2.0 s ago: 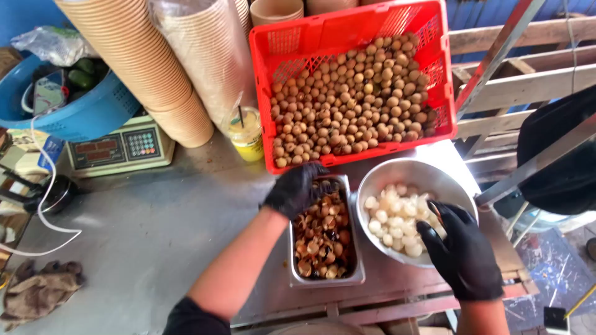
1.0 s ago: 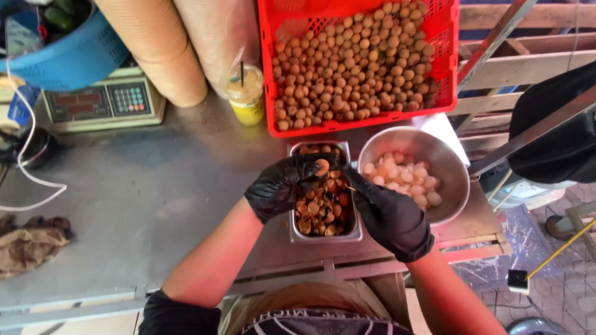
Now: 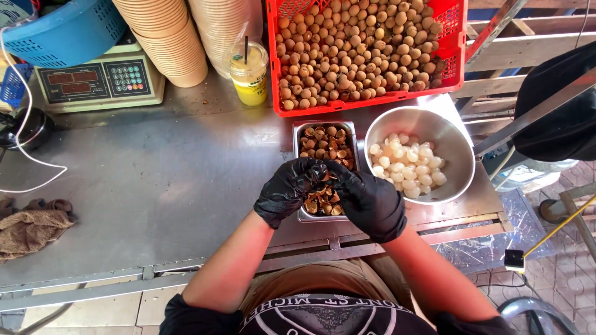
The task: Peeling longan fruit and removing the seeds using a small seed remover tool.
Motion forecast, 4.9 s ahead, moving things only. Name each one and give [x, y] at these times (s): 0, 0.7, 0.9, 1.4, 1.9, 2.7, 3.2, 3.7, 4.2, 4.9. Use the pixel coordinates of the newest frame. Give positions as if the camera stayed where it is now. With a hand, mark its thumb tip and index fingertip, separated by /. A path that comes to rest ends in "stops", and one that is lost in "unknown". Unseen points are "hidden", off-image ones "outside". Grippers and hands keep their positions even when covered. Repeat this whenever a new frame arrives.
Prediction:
small metal seed remover tool: [339, 175] [342, 167] [330, 171] [324, 172] [322, 174] [320, 184] [319, 183] [323, 179] [327, 179] [329, 173]
longan fruit: [322, 173] [320, 163] [319, 162] [313, 163] [312, 169] [311, 183] [313, 181] [318, 172] [321, 173] [323, 173]
left hand: [320, 173]/[327, 171] [315, 168]/[318, 156] [317, 170]/[319, 157] [315, 174]/[312, 154] [313, 174]/[314, 165] [313, 170]/[314, 179] [311, 173]/[315, 172] [313, 174]/[321, 165] [323, 169]/[322, 175] [319, 166]/[319, 177]
right hand: [341, 192]/[329, 163] [348, 182]/[351, 165] [341, 188]/[339, 175] [331, 188]/[328, 173] [329, 188]/[331, 173] [323, 194]/[330, 189] [324, 194]/[329, 188] [329, 193]/[331, 184] [330, 191]/[334, 186] [335, 182]/[332, 179]

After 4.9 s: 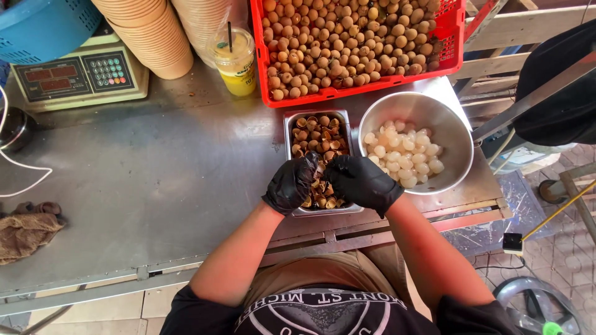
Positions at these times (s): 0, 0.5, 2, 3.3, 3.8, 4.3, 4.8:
small metal seed remover tool: [324, 167] [334, 155] [334, 157] [420, 135] [391, 160] [379, 160] [383, 163]
left hand: [313, 161]/[314, 172] [308, 161]/[313, 153] [306, 162]/[305, 150] [280, 192]/[287, 185] [255, 150]/[253, 147] [294, 149]/[298, 140] [240, 158]/[238, 153]
right hand: [330, 177]/[327, 173] [327, 170]/[331, 156] [346, 148]/[333, 146] [408, 150]/[411, 120] [378, 174]/[379, 149] [372, 176]/[370, 151] [378, 177]/[373, 151]

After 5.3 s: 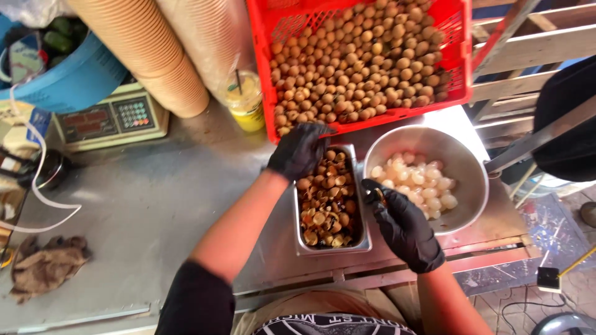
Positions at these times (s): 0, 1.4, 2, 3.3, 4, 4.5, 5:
small metal seed remover tool: [380, 196] hidden hidden [313, 199] [309, 211] stops
left hand: [324, 141]/[329, 131] [305, 195]/[311, 186] [313, 199]/[315, 196] [301, 200]/[304, 187] [304, 195]/[313, 188] [303, 194]/[308, 196] [313, 196]/[317, 202]
right hand: [379, 209]/[371, 184] [331, 228]/[315, 195] [336, 198]/[328, 174] [322, 213]/[319, 197] [316, 220]/[323, 217] [320, 221]/[322, 214] [324, 220]/[323, 215]

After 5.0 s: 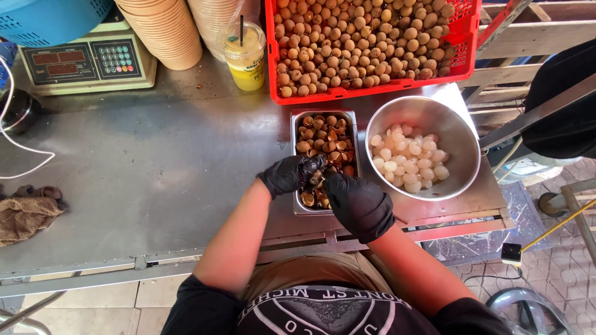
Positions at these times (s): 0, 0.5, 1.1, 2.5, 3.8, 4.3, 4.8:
small metal seed remover tool: [322, 177] [324, 172] [324, 171] [341, 150] [387, 226] [364, 209] [374, 187]
longan fruit: [316, 175] [317, 169] [315, 175] [329, 159] hidden hidden hidden
left hand: [319, 166]/[320, 174] [317, 163]/[316, 177] [311, 166]/[320, 176] [316, 161]/[316, 154] [326, 138]/[328, 125] [314, 122]/[315, 115] [335, 52]/[346, 39]
right hand: [332, 189]/[331, 183] [331, 184]/[331, 175] [329, 176]/[324, 181] [332, 159]/[330, 156] [385, 238]/[381, 222] [357, 225]/[356, 214] [367, 199]/[368, 171]

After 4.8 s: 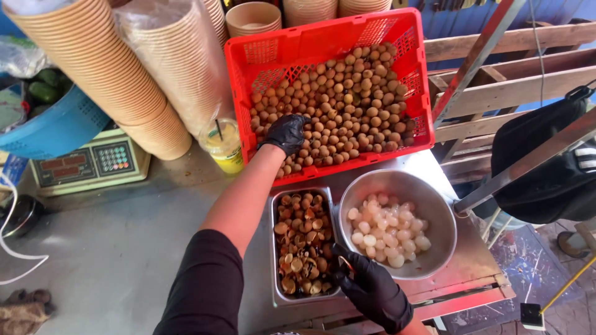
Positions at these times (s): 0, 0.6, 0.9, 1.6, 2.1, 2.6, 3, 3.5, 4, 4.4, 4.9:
small metal seed remover tool: [346, 263] [348, 265] [375, 233] [339, 246] [308, 264] [298, 257] [299, 257] [302, 251] [304, 245] [299, 246] [293, 252]
longan fruit: hidden hidden hidden [287, 164] [303, 242] [295, 249] [295, 251] [294, 259] [287, 244] [287, 245] [285, 249]
left hand: [299, 131]/[308, 118] [305, 134]/[305, 116] [282, 155]/[282, 154] [276, 170]/[285, 155] [292, 246]/[300, 231] [290, 251]/[289, 236] [286, 248]/[297, 235] [295, 260]/[306, 249] [285, 249]/[287, 231] [288, 252]/[288, 233] [283, 260]/[289, 245]
right hand: [340, 277]/[337, 247] [343, 279]/[338, 251] [367, 251]/[358, 221] [344, 263]/[332, 241] [320, 278]/[304, 237] [316, 272]/[291, 242] [316, 270]/[294, 245] [323, 252]/[314, 239] [317, 262]/[311, 246] [311, 264]/[306, 247] [304, 268]/[299, 254]

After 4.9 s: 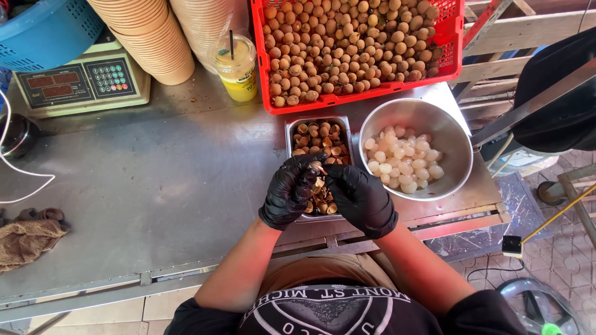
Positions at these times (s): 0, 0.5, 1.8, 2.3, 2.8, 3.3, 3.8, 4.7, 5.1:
small metal seed remover tool: [322, 170] [318, 178] [319, 177] [323, 173] [337, 158] [342, 152] [331, 161] [437, 146] [429, 152]
left hand: [312, 178]/[318, 163] [314, 172]/[319, 169] [315, 169]/[314, 176] [313, 161]/[322, 173] [315, 162]/[313, 154] [306, 165]/[307, 160] [306, 165]/[307, 160] [289, 109]/[278, 99] [334, 82]/[326, 56]
right hand: [332, 186]/[329, 172] [326, 189]/[324, 175] [324, 191]/[321, 182] [328, 180]/[321, 180] [334, 170]/[331, 161] [331, 165]/[329, 157] [318, 175]/[323, 156] [422, 156]/[425, 140] [414, 164]/[415, 147]

